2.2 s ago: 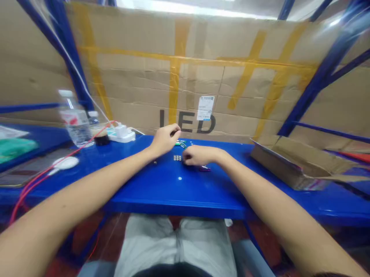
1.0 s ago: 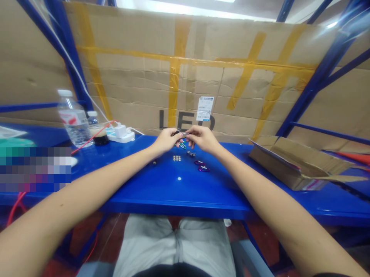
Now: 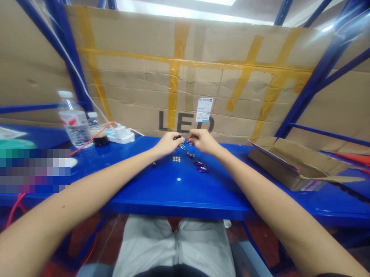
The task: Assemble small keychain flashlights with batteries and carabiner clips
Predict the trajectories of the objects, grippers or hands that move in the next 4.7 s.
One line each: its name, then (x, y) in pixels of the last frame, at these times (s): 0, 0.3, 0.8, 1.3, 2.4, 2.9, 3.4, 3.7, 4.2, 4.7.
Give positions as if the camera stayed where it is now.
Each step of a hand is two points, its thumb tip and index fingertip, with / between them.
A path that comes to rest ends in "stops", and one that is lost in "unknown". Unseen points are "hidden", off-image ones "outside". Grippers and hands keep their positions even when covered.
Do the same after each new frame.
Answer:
black mini flashlight: (177, 138) (180, 136) (180, 134) (179, 134) (181, 134) (183, 133) (180, 138) stops
left hand: (185, 139)/(180, 144) (181, 137)/(180, 134) (184, 137)/(186, 138) (184, 137)/(184, 139) (182, 138)/(180, 132) (175, 121)/(179, 126) (165, 116)/(178, 127) (167, 115)/(179, 128) stops
right hand: (192, 140)/(191, 142) (195, 139)/(191, 142) (195, 140)/(190, 141) (195, 139)/(189, 140) (184, 141)/(182, 138) (186, 137)/(184, 137) (183, 141)/(181, 140) stops

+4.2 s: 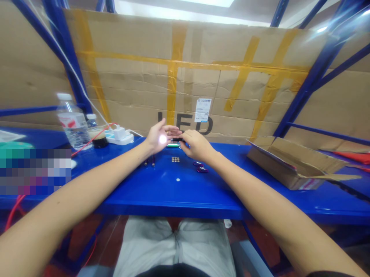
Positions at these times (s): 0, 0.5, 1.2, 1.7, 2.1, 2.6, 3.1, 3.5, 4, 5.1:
left hand: (167, 117)/(178, 129) (167, 117)/(177, 129) (165, 116)/(177, 129) (165, 116)/(178, 129) (165, 117)/(178, 129) (165, 116)/(177, 128) (164, 116)/(177, 128) (164, 116)/(178, 129) (165, 116)/(178, 129) (179, 141)/(178, 141)

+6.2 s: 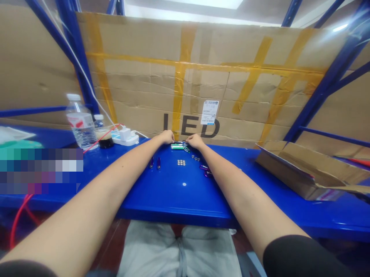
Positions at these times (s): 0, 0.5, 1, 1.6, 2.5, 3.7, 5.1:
purple mini flashlight body: (159, 163) (159, 163) (159, 163) (159, 163) (159, 163) (195, 146) (196, 147)
left hand: (173, 143)/(174, 142) (171, 144)/(175, 143) (170, 145)/(176, 145) (170, 147)/(176, 147) (164, 159)/(163, 154) (186, 157)/(183, 158) (172, 161)/(182, 159)
right hand: (186, 141)/(185, 143) (187, 144)/(185, 144) (189, 146)/(187, 146) (192, 150)/(189, 149) (200, 149)/(193, 149) (194, 151)/(192, 149) (196, 152)/(195, 153)

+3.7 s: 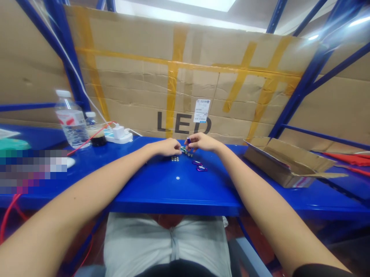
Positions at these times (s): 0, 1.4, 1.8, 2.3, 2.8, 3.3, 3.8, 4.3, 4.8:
left hand: (180, 153)/(178, 154) (167, 157)/(177, 155) (165, 156)/(171, 155) (162, 157)/(160, 154) (163, 153)/(162, 154) (164, 155)/(164, 154) (185, 142)/(186, 142) (188, 143)/(188, 143) (188, 142)/(189, 142)

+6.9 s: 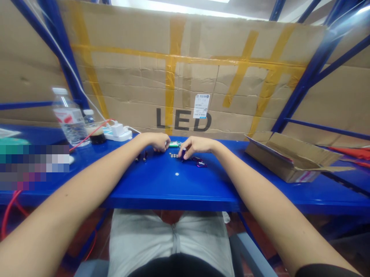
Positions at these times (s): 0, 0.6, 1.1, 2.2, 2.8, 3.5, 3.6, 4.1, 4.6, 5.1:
left hand: (162, 151)/(165, 151) (162, 152)/(164, 151) (163, 152)/(164, 151) (186, 146)/(189, 146) (171, 155)/(172, 154) (165, 153)/(168, 152) (165, 153)/(167, 151) (165, 154)/(166, 153) stops
right hand: (185, 161)/(179, 157) (184, 168)/(177, 165) (185, 164)/(178, 162) (188, 152)/(188, 151) (187, 156)/(182, 154) (186, 162)/(180, 160) (185, 161)/(179, 159) (185, 163)/(179, 162) (185, 162)/(180, 161) (183, 159)/(178, 157)

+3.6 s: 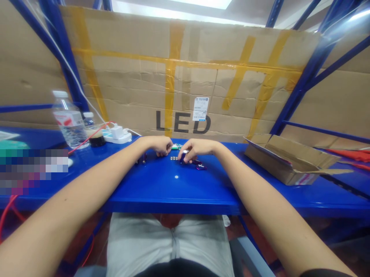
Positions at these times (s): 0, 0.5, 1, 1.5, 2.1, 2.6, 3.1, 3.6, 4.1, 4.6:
purple mini flashlight body: (183, 156) (183, 158) (184, 157) (182, 155) (181, 154) (181, 156) (182, 154) (182, 154) (182, 145) (176, 133)
silver button battery: hidden hidden hidden hidden hidden (174, 144) (181, 148) hidden hidden hidden
left hand: (165, 155)/(167, 153) (164, 157)/(166, 156) (164, 156)/(167, 155) (164, 158)/(165, 157) (163, 158)/(165, 157) (171, 146)/(174, 144) (181, 150)/(183, 149) (180, 150)/(183, 150) (181, 145)/(182, 145) (179, 128)/(182, 126)
right hand: (185, 164)/(179, 161) (184, 166)/(179, 164) (184, 165)/(180, 164) (183, 162)/(178, 160) (184, 161)/(176, 160) (183, 163)/(178, 162) (184, 161)/(184, 161) (184, 160)/(183, 160) (182, 154)/(183, 154) (193, 156)/(192, 155)

